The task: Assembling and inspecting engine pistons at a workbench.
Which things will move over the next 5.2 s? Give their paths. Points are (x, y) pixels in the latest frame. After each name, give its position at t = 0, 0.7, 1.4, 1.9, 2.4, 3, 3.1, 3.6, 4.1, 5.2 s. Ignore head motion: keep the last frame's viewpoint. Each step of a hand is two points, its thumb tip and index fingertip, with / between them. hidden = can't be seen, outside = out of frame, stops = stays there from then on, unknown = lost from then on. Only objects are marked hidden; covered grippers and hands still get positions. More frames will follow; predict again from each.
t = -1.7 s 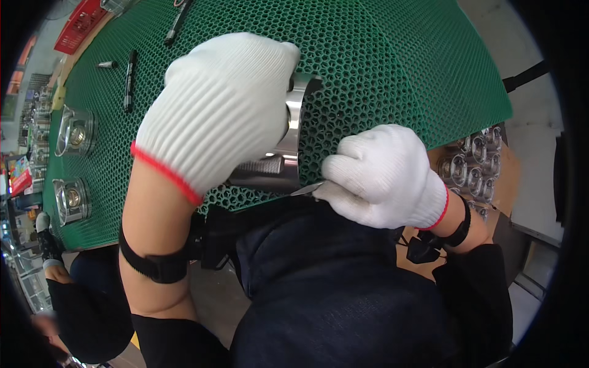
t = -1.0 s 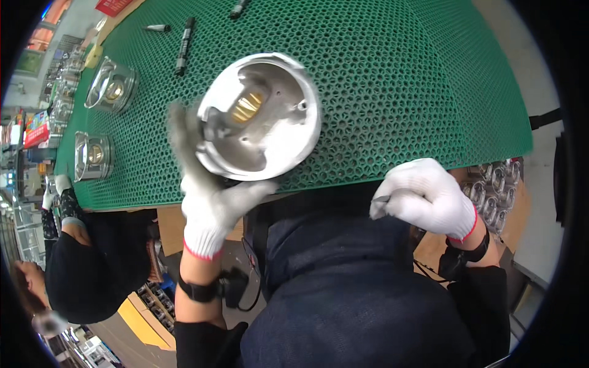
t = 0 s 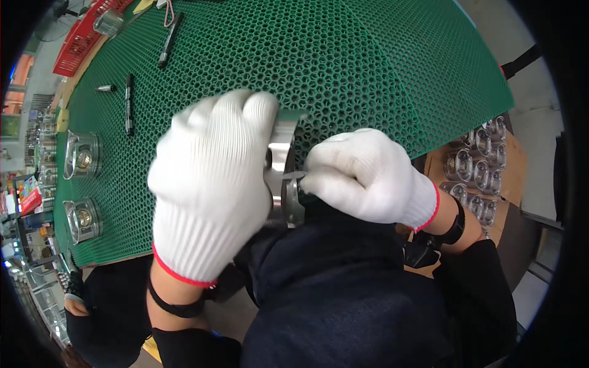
aluminium engine piston: (271, 170) (177, 180) (118, 191) (102, 207) stops
metal deburring scraper: (298, 175) (321, 83) (322, 74) (322, 74) (322, 74) (322, 74) (322, 74) (322, 74) (313, 54) (341, 157)
aluminium engine piston: hidden hidden (453, 197) (450, 196) (447, 199) (459, 249) (442, 252) (228, 136) (167, 171) (128, 234)
aluminium engine piston: hidden hidden (476, 207) (474, 205) (467, 206) (481, 186) (467, 163) (175, 77) (208, 65) (208, 65)
left hand: (263, 148)/(261, 104) (159, 180)/(123, 149) (116, 211)/(95, 188) (122, 209)/(114, 185) (185, 241)/(175, 218) (167, 208)/(155, 190) (163, 206)/(146, 191) (168, 250)/(143, 218) (186, 205)/(171, 181) (165, 214)/(124, 209)
right hand: (306, 181)/(309, 175) (331, 103)/(308, 75) (416, 211)/(414, 205) (454, 204)/(466, 197) (451, 198)/(453, 194) (467, 231)/(479, 207) (446, 240)/(455, 199) (208, 97)/(189, 64) (333, 65)/(317, 43) (352, 150)/(322, 133)

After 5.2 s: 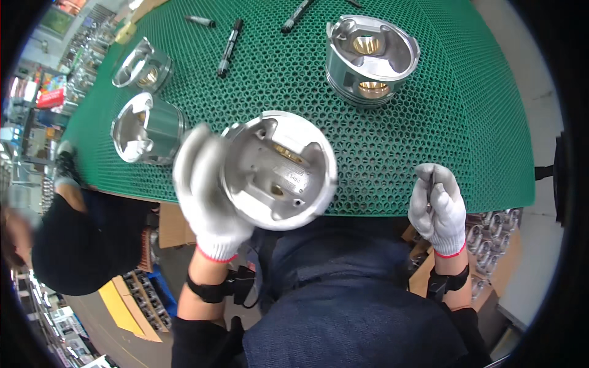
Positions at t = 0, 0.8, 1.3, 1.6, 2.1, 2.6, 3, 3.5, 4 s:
metal deburring scraper: (430, 189) (383, 204) (381, 214) (409, 227) (408, 210) (406, 193) (354, 222) (436, 162) (427, 172)
aluminium engine piston: (278, 170) (388, 191) (358, 165) (339, 164) (300, 145) (376, 196) (362, 167) (271, 154) (186, 125)
left hand: (255, 168)/(217, 140) (372, 177)/(387, 135) (369, 112)/(383, 94) (329, 123)/(352, 77) (269, 187)/(236, 137) (364, 181)/(388, 142) (363, 133)/(373, 107) (233, 229)/(229, 172) (195, 165)/(184, 133)
right hand: (437, 187)/(414, 164) (388, 214)/(392, 202) (410, 213)/(399, 200) (418, 226)/(422, 222) (406, 237)/(391, 245) (411, 202)/(399, 212) (368, 229)/(382, 222) (439, 167)/(442, 165) (426, 177)/(434, 175)

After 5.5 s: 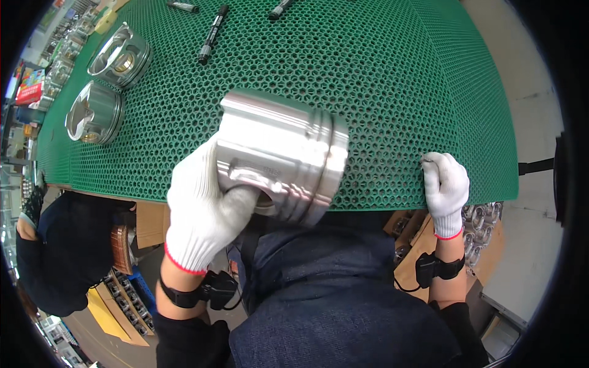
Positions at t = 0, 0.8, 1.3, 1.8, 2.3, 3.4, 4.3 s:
metal deburring scraper: (424, 162) (389, 184) (377, 210) (394, 209) (411, 208) (433, 102) (426, 116)
aluminium engine piston: (281, 158) (419, 194) (395, 159) (311, 135) (349, 153) (324, 144) (73, 118)
left hand: (245, 179)/(255, 145) (383, 186)/(397, 138) (385, 108)/(392, 91) (312, 211)/(192, 115) (310, 123)/(321, 66) (271, 129)/(271, 55) (67, 123)/(58, 111)
right hand: (425, 162)/(427, 158) (402, 197)/(400, 200) (394, 215)/(410, 208) (398, 240)/(392, 238) (415, 214)/(397, 228) (435, 127)/(434, 93) (445, 253)/(453, 248)

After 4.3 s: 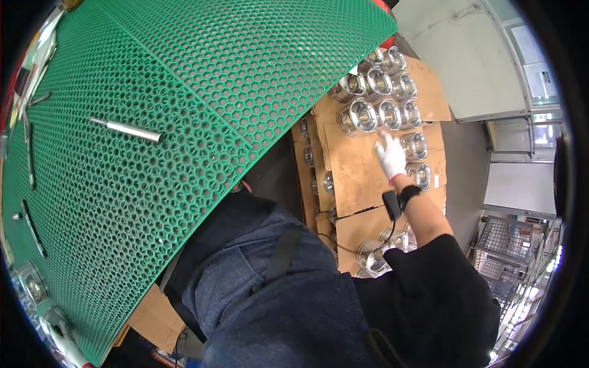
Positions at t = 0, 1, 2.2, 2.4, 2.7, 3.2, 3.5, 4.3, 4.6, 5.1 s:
metal deburring scraper: (129, 130) (129, 130) (103, 121) (117, 123) (136, 133) (149, 176) (153, 199) (127, 291) (144, 300) (153, 285)
aluminium engine piston: (357, 117) (349, 174) (68, 249) (77, 276) (86, 286) (111, 296) (94, 301) (106, 296) (103, 267) (89, 283)
aluminium engine piston: (387, 115) (361, 147) (39, 199) stops
right hand: (375, 144)/(380, 132) (359, 166)/(358, 149) (128, 120)/(114, 102) (143, 111)/(126, 104) (149, 128)/(131, 110) (153, 170)/(148, 164) (158, 192)/(147, 171) (144, 291)/(129, 289) (162, 281)/(145, 279) (169, 249)/(153, 248)

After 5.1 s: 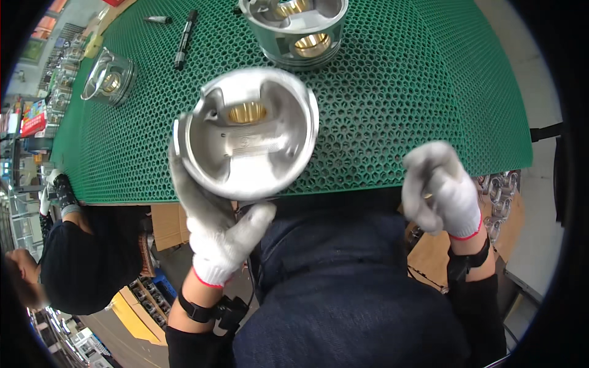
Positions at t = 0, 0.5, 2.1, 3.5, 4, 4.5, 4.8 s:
metal deburring scraper: (374, 195) (400, 189) (405, 132) (415, 125) (380, 160) (359, 183) (385, 189)
aluminium engine piston: (247, 133) (282, 133) (110, 133) stops
aluminium engine piston: (296, 28) (296, 28) (302, 2) (247, 163) (361, 167) (358, 133) (291, 113)
left hand: (264, 188)/(170, 123) (266, 125)/(259, 70) (308, 46)/(323, 3) (229, 193)/(215, 165) (338, 161)/(358, 107) (350, 91)/(356, 65) (257, 87)/(231, 28)
right hand: (425, 182)/(398, 170) (407, 193)/(389, 206) (406, 136)/(416, 133) (416, 130)/(418, 124) (391, 172)/(389, 170) (372, 186)/(397, 180) (410, 189)/(410, 190)

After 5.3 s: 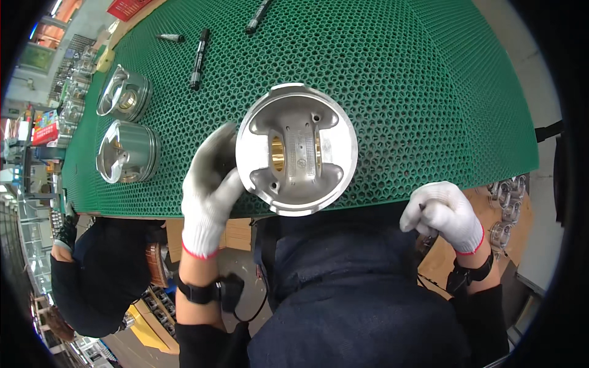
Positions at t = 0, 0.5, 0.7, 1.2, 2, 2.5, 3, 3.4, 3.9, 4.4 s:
metal deburring scraper: (422, 207) (399, 146) (393, 179) (412, 140) (428, 99) (428, 99) (428, 99) (428, 99) (427, 89) (426, 79)
aluminium engine piston: (296, 149) (407, 169) (411, 162) (242, 125) (138, 145) stops
aluminium engine piston: hidden hidden hidden hidden (488, 183) (471, 209) (450, 237) (470, 279) (332, 110) (292, 129)
aluminium engine piston: hidden hidden hidden hidden (504, 193) (487, 209) (467, 225) (504, 214) (293, 32) (299, 37)
left hand: (246, 163)/(220, 126) (375, 157)/(388, 114) (376, 139)/(388, 100) (223, 120)/(211, 87) (123, 178)/(111, 173) (210, 193)/(200, 170) (258, 190)/(255, 166) (217, 219)/(204, 201) (218, 246)/(209, 228) (277, 167)/(285, 131)
right hand: (420, 212)/(404, 220) (407, 159)/(395, 168) (399, 189)/(410, 185) (441, 95)/(426, 74) (478, 215)/(484, 207) (487, 183)/(489, 184) (459, 235)/(462, 221) (487, 263)/(497, 238) (318, 80)/(276, 41) (435, 93)/(425, 72)

